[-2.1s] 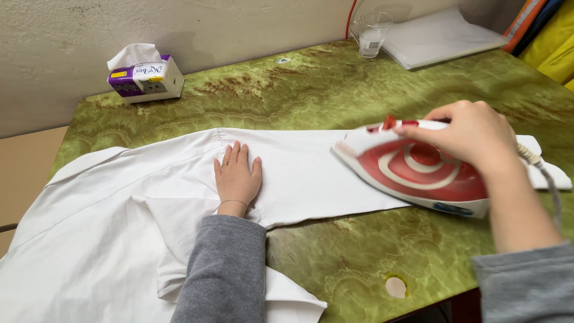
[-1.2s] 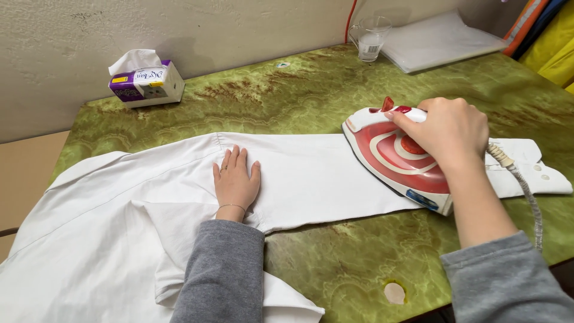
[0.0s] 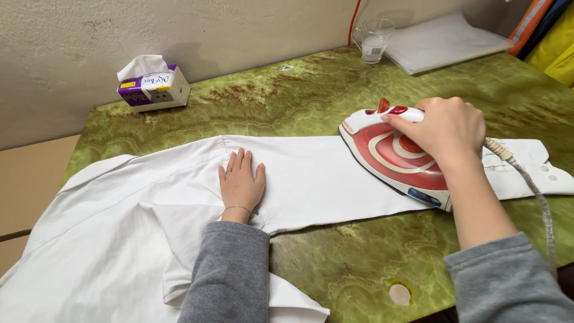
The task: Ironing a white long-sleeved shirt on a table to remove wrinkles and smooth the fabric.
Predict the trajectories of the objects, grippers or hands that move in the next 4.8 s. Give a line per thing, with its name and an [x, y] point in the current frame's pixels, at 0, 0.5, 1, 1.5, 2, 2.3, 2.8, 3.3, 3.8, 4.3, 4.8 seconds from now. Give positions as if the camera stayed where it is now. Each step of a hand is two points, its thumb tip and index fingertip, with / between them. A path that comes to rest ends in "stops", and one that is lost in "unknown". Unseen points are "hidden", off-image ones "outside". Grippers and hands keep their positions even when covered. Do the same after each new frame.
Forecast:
red and white steam iron: [402, 155] [396, 161] [395, 163] [391, 166] [348, 167] [300, 164] [325, 159] [489, 164] [546, 177] [410, 212] [464, 209]
left hand: [260, 165]/[249, 152] [260, 166]/[248, 153] [260, 165]/[248, 152] [260, 166]/[248, 152] [239, 167]/[237, 151] [238, 177]/[235, 157] stops
right hand: [381, 117]/[419, 118] [378, 122]/[412, 123] [376, 130]/[412, 135] [374, 136]/[408, 136] [321, 142]/[355, 133] [272, 133]/[308, 133] [298, 118]/[330, 124] [470, 108]/[520, 136] [542, 115]/outside [384, 180]/[413, 176] [440, 168]/[471, 164]

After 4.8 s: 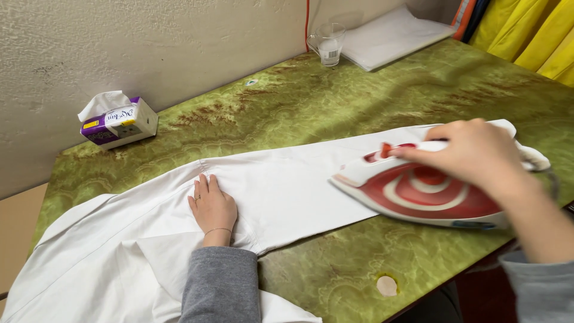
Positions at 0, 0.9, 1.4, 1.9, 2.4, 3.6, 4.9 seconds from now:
red and white steam iron: [423, 187] [384, 184] [257, 170] [299, 158] [379, 161] [379, 168] [370, 171]
right hand: [393, 153]/[424, 145] [348, 156]/[379, 148] [224, 141]/[260, 140] [266, 125]/[304, 126] [357, 137]/[376, 129] [356, 129]/[377, 133] [352, 132]/[376, 132]

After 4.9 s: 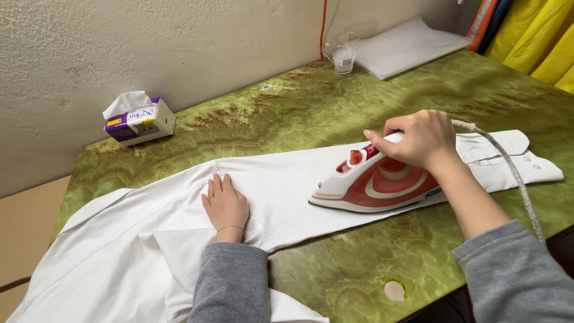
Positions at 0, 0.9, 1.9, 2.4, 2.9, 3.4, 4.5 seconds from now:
red and white steam iron: [386, 178] [364, 164] [337, 178] [330, 182] [322, 182] [316, 179] [314, 178]
right hand: [369, 138]/[393, 140] [340, 128]/[378, 135] [313, 157]/[343, 145] [307, 167]/[331, 147] [297, 166]/[323, 149] [291, 162]/[317, 144] [283, 153]/[315, 143]

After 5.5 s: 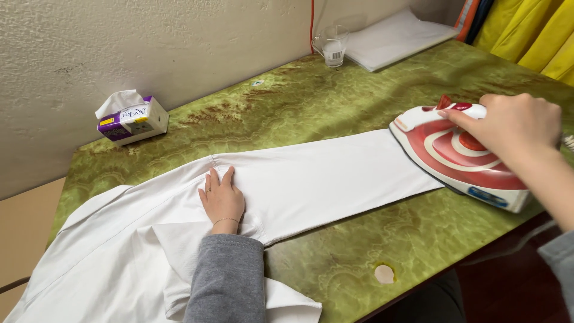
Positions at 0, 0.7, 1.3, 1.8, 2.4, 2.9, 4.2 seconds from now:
red and white steam iron: [462, 154] [456, 158] [288, 185] [258, 169] [359, 153] [399, 155] [394, 157]
left hand: [228, 186]/[232, 169] [231, 187]/[233, 170] [228, 182]/[214, 167] [227, 187]/[221, 169] stops
right hand: [440, 113]/[492, 129] [425, 121]/[462, 119] [256, 157]/[286, 155] [228, 140]/[250, 134] [330, 116]/[357, 107] [379, 132]/[394, 123] [378, 119]/[398, 121]

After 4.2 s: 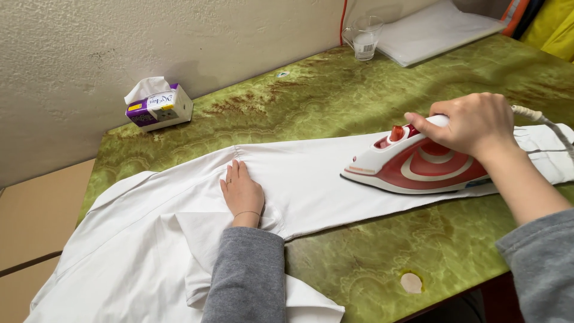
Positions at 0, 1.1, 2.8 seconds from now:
red and white steam iron: [425, 160] [432, 156] outside
right hand: [411, 119]/[433, 122] [406, 116]/[443, 130] outside

